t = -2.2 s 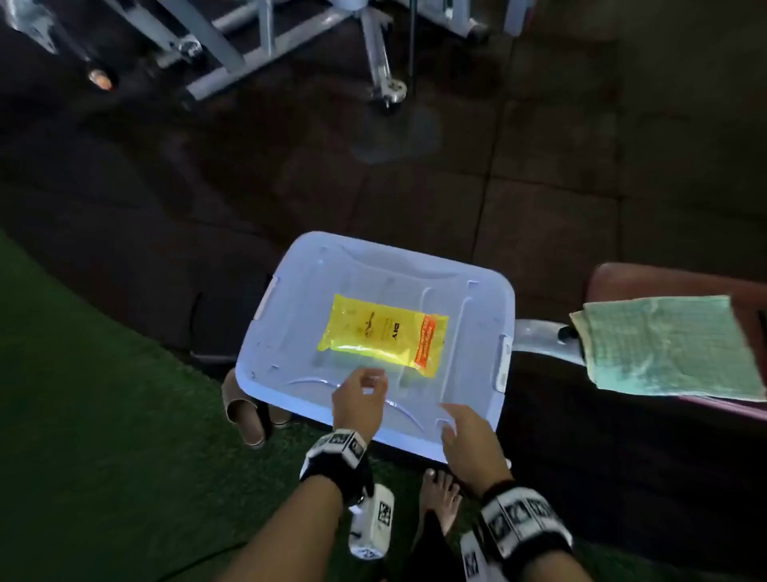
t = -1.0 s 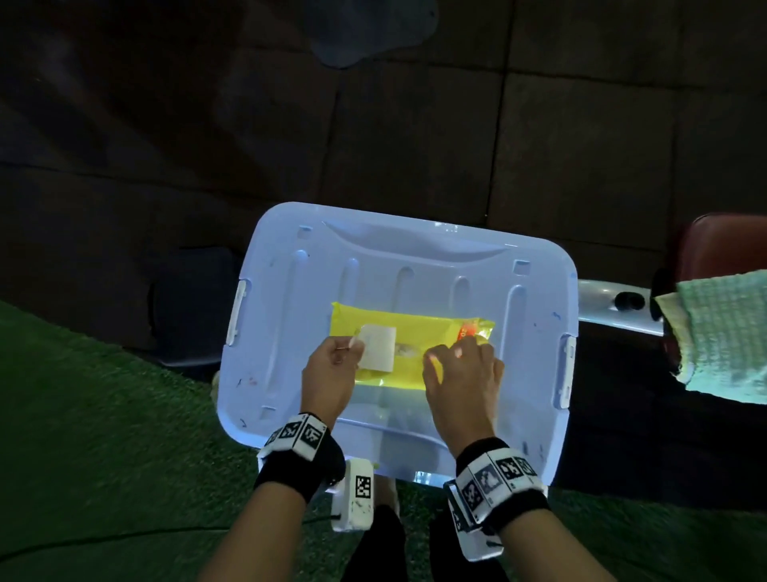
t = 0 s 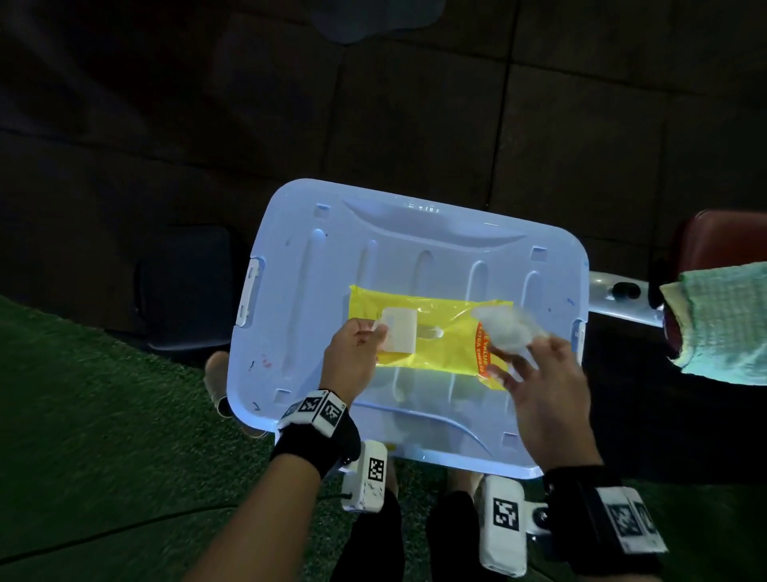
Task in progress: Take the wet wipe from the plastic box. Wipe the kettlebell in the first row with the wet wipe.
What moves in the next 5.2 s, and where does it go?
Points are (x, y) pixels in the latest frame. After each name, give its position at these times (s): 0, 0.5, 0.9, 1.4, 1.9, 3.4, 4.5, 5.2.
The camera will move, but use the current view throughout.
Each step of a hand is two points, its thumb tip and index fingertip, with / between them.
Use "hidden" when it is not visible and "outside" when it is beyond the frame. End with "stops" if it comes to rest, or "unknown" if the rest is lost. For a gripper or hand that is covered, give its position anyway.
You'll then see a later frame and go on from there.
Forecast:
yellow wet wipe pack: (429, 335) (429, 335) (430, 337) (448, 350) hidden hidden hidden hidden
white wet wipe: (508, 326) (467, 331) (512, 339) (689, 468) outside outside outside outside
left hand: (385, 323)/(381, 328) (450, 357)/(453, 334) (460, 389)/(451, 333) (514, 446)/(519, 409) outside outside outside outside
right hand: (533, 337)/(537, 338) (477, 350)/(467, 321) (510, 358)/(514, 339) (679, 486)/(670, 454) outside outside outside outside

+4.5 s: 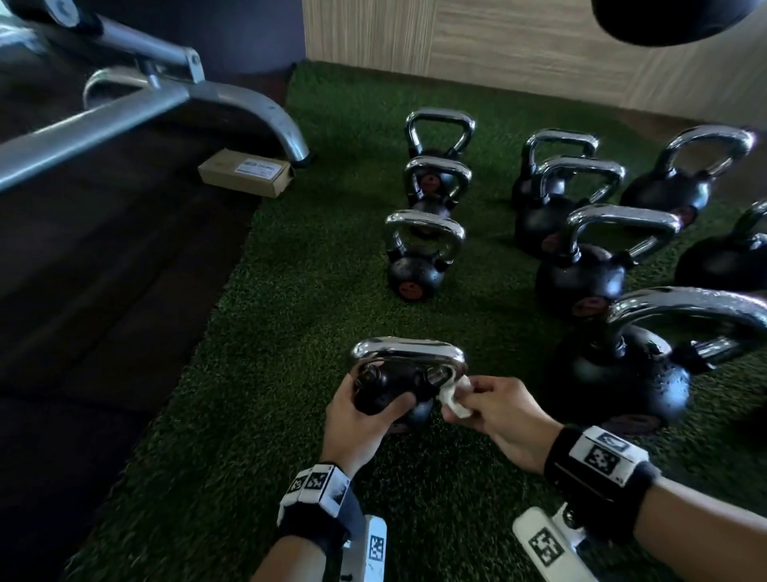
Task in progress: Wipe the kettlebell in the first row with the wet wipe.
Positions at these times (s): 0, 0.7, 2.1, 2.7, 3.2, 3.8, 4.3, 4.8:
white wet wipe: (455, 396) (415, 429) (357, 378) (378, 354) (390, 334) (411, 320) (415, 360) (407, 409)
left hand: (417, 398)/(387, 373) (398, 400)/(432, 411) (346, 374)/(348, 356) (373, 349)/(368, 338) (388, 322)/(389, 318) (417, 318)/(406, 306) (412, 364)/(408, 344) (409, 423)/(408, 394)
right hand: (454, 394)/(447, 395) (410, 421)/(431, 400) (414, 395)/(422, 370) (431, 446)/(426, 421) (393, 389)/(394, 366) (397, 384)/(394, 369) (403, 385)/(395, 374) (405, 383)/(402, 389)

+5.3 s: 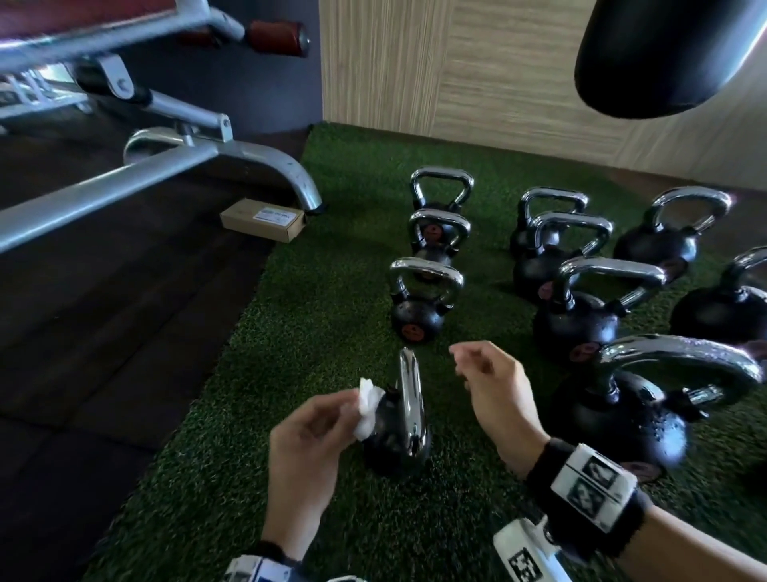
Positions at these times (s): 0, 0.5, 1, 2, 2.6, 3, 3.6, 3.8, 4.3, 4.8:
white wet wipe: (368, 406) (399, 369) (437, 392) (407, 344) (399, 385) (398, 420) (393, 407) (391, 402) (387, 392) (392, 368)
small black kettlebell with chrome handle: (399, 426) (399, 426) (410, 415) (399, 408) (392, 404) (388, 405) (400, 417) stops
left hand: (357, 416)/(359, 398) (383, 396)/(391, 365) (430, 466)/(396, 370) (410, 453)/(406, 379) (410, 448)/(402, 381) (413, 451)/(395, 405) (414, 467)/(412, 384) (415, 472)/(410, 387) (414, 469)/(420, 382) (417, 471)/(399, 371)
right hand: (460, 347)/(449, 351) (399, 378)/(395, 363) (430, 391)/(433, 374) (414, 347)/(403, 336) (401, 391)/(402, 381) (398, 425)/(397, 413) (403, 429)/(395, 430) (406, 438)/(391, 434) (408, 403)/(401, 395) (404, 376)/(412, 372)

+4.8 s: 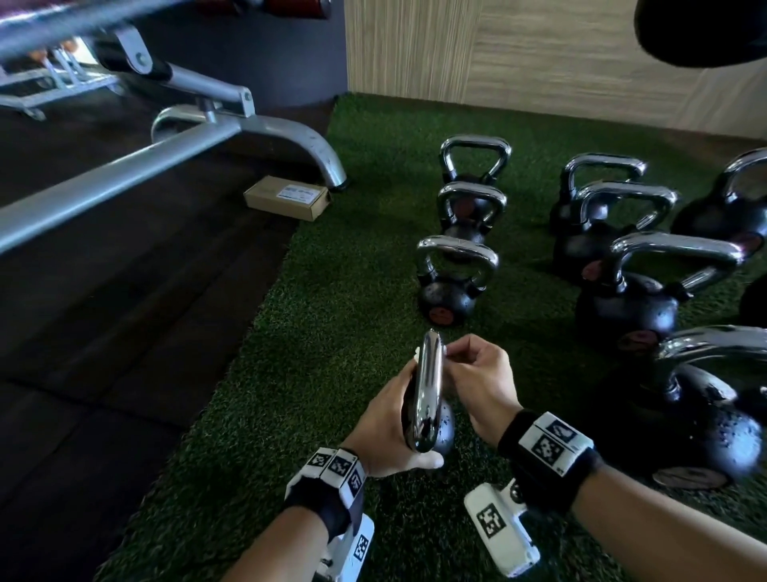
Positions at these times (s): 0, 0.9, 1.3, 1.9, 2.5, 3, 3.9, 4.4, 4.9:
white wet wipe: (418, 355) (447, 425) (476, 383) (510, 377) (523, 245) (500, 233) (469, 241) (501, 270) (490, 291)
small black kettlebell with chrome handle: (428, 406) (422, 408) (424, 403) (441, 396) (446, 375) hidden hidden hidden hidden
left hand: (444, 465)/(426, 358) (423, 369)/(458, 327) (395, 365)/(394, 340) (387, 380)/(419, 341) (413, 257)/(422, 262) (412, 284)/(408, 266) (446, 291)/(440, 283) (446, 291)/(443, 280) (443, 289)/(438, 275)
right hand: (430, 364)/(439, 360) (399, 433)/(429, 439) (449, 409)/(453, 384) (487, 397)/(480, 373) (518, 257)/(503, 232) (484, 246)/(482, 223) (476, 247)/(470, 239) (503, 274)/(501, 262) (485, 286)/(487, 280)

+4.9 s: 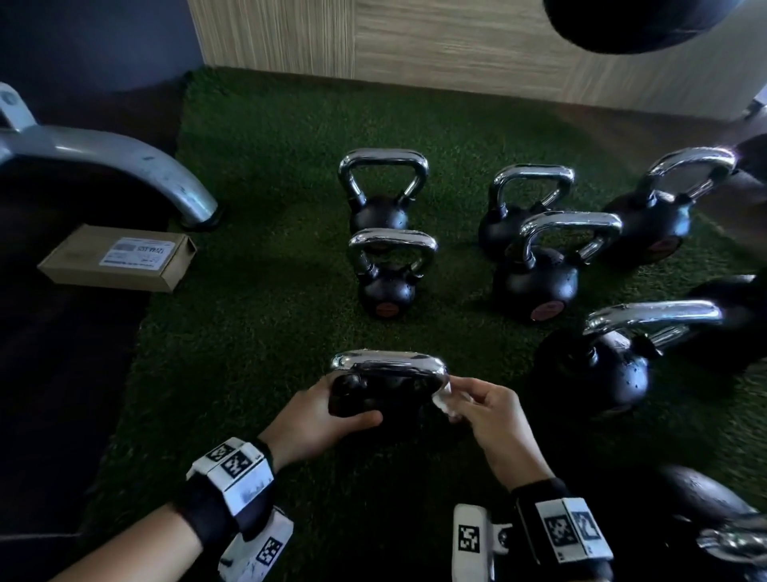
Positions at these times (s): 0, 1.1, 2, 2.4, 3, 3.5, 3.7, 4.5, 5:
white wet wipe: (445, 400) (375, 325) (338, 360) (340, 387) (365, 358) (373, 334) (371, 324) (375, 430) (353, 383)
left hand: (382, 415)/(369, 377) (373, 343)/(373, 308) (330, 372)/(337, 349) (339, 386)/(347, 374) (364, 359)/(372, 346) (370, 337)/(372, 322) (366, 331)/(366, 319) (381, 439)/(381, 420) (342, 398)/(351, 373)
right hand: (436, 393)/(437, 383) (429, 403)/(443, 339) (402, 396)/(404, 378) (399, 398)/(406, 382) (397, 404)/(397, 367) (404, 402)/(403, 373) (404, 403)/(401, 372) (404, 407)/(402, 377) (406, 358)/(394, 337)

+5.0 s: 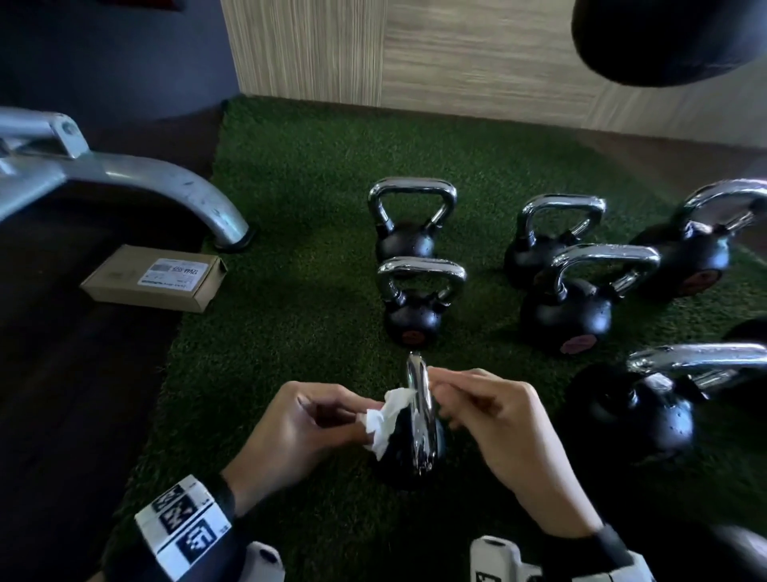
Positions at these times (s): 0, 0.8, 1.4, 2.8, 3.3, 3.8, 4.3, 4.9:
white wet wipe: (386, 420) (465, 371) (432, 387) (400, 401) (396, 430) (411, 439) (421, 415) (401, 384)
small black kettlebell with chrome handle: (411, 427) (411, 427) (411, 422) (395, 405) (385, 406) (402, 422) (406, 426) (409, 425)
left hand: (375, 435)/(384, 410) (389, 466)/(401, 380) (430, 480)/(424, 377) (405, 462)/(417, 420) (401, 467)/(401, 431) (402, 482)/(423, 417) (404, 490)/(427, 405) (407, 489)/(414, 386)
right hand: (439, 395)/(428, 373) (462, 378)/(470, 368) (426, 393)/(424, 378) (402, 409)/(403, 399) (392, 438)/(391, 429) (402, 451)/(393, 446) (413, 422)/(408, 418) (417, 390)/(424, 391)

